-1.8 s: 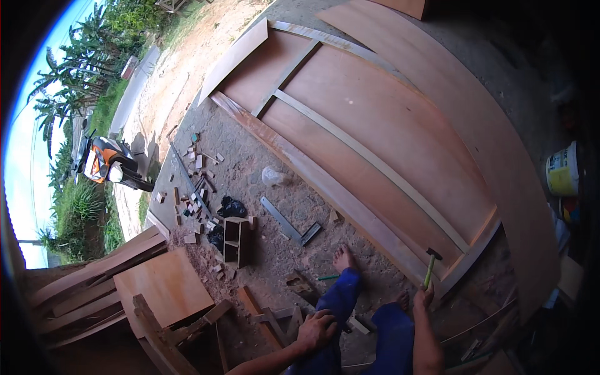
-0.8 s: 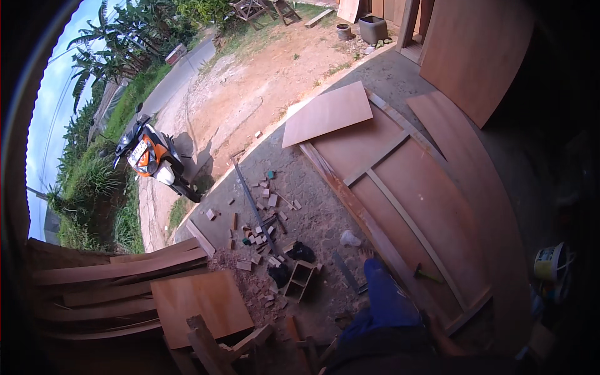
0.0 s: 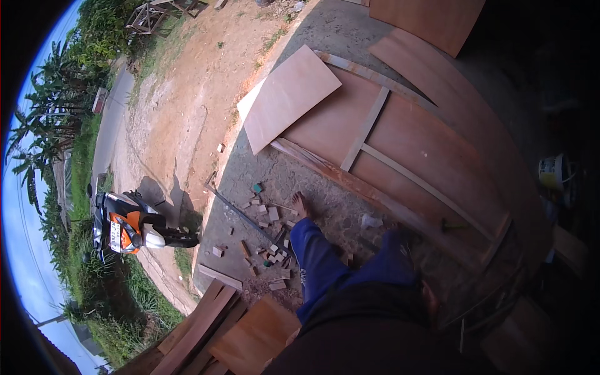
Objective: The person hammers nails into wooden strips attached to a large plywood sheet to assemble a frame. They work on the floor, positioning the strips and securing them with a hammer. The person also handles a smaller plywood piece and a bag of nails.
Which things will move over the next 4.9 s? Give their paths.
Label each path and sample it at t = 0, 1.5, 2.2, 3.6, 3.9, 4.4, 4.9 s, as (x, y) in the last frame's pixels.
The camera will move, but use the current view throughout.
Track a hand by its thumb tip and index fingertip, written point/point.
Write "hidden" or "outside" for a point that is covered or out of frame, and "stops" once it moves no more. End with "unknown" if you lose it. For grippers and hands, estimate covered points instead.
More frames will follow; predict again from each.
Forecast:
small pale plywood panel: (289, 96) (292, 104) (327, 114) (327, 123) (328, 121) (328, 119) (357, 44)
left hand: (305, 330)/(312, 333) (264, 150)/(266, 150) (320, 176)/(323, 176) (261, 143)/(262, 138) (263, 140)/(262, 136) (256, 133)/(255, 127) (260, 66)/(257, 54)
right hand: (415, 295)/(414, 297) (341, 144)/(342, 144) (347, 157)/(352, 151) (337, 186)/(339, 179) (340, 182)/(340, 178) (355, 174)/(354, 172) (405, 103)/(409, 97)

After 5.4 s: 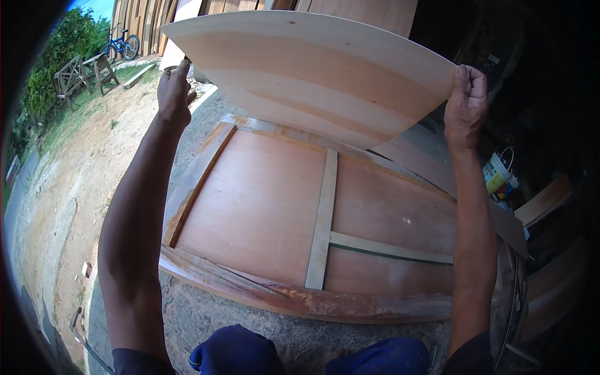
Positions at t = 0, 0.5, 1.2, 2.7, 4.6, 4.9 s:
small pale plywood panel: (314, 75) (409, 89) (411, 84) (252, 214) (240, 216) (239, 216)
left hand: (187, 56)/(169, 71) (337, 133)/(305, 107) (403, 138)/(369, 103) (149, 256)/(148, 246) (143, 253)/(143, 252) (144, 252)/(144, 251)

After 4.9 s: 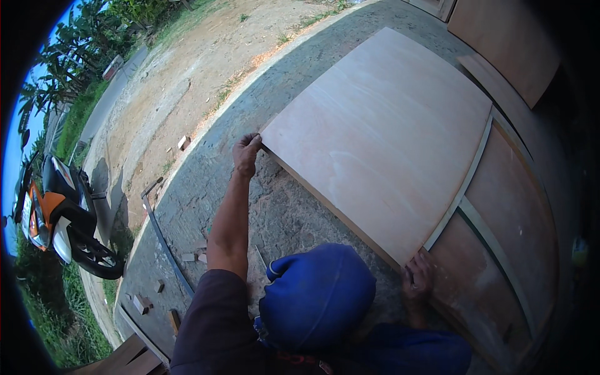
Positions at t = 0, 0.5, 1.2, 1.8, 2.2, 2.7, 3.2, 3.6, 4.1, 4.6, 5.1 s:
small pale plywood panel: (382, 134) (381, 136) (380, 141) (398, 130) stops
small clear plastic nail bag: hidden hidden hidden (433, 342) (433, 342) (423, 337) (451, 341) (498, 286) (426, 128) (385, 105) (372, 100)
left hand: (260, 136)/(260, 135) (259, 135)/(260, 136) (248, 134)/(249, 132) (316, 153)/(328, 132) (366, 218)/(397, 199) (404, 223)/(426, 214) (467, 317)/(451, 326) (498, 253)/(494, 249) (411, 105)/(412, 100) (365, 105)/(364, 104) (349, 110)/(350, 108)
right hand: (406, 269)/(410, 263) (405, 269)/(408, 263) (399, 269)/(403, 265) (389, 264)/(394, 257) (411, 284)/(419, 274) (429, 349)/(438, 342) (455, 349)/(463, 344) (510, 281)/(513, 269) (482, 183)/(479, 170) (468, 168)/(466, 160) (426, 145)/(425, 142)

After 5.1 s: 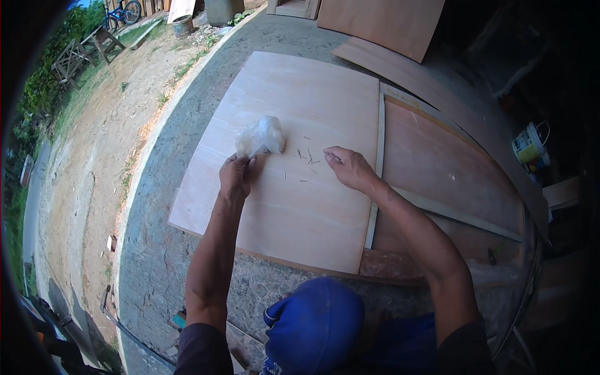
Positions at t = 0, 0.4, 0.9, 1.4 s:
small metal nail: (314, 172) (315, 172) (385, 148) (327, 227)
left hand: (245, 156)/(245, 152) (248, 172)/(243, 162) (374, 159)/(378, 157) (331, 230)/(331, 227)
right hand: (328, 158)/(327, 155) (317, 173)/(317, 171) (386, 153)/(380, 157) (498, 248)/(502, 241)

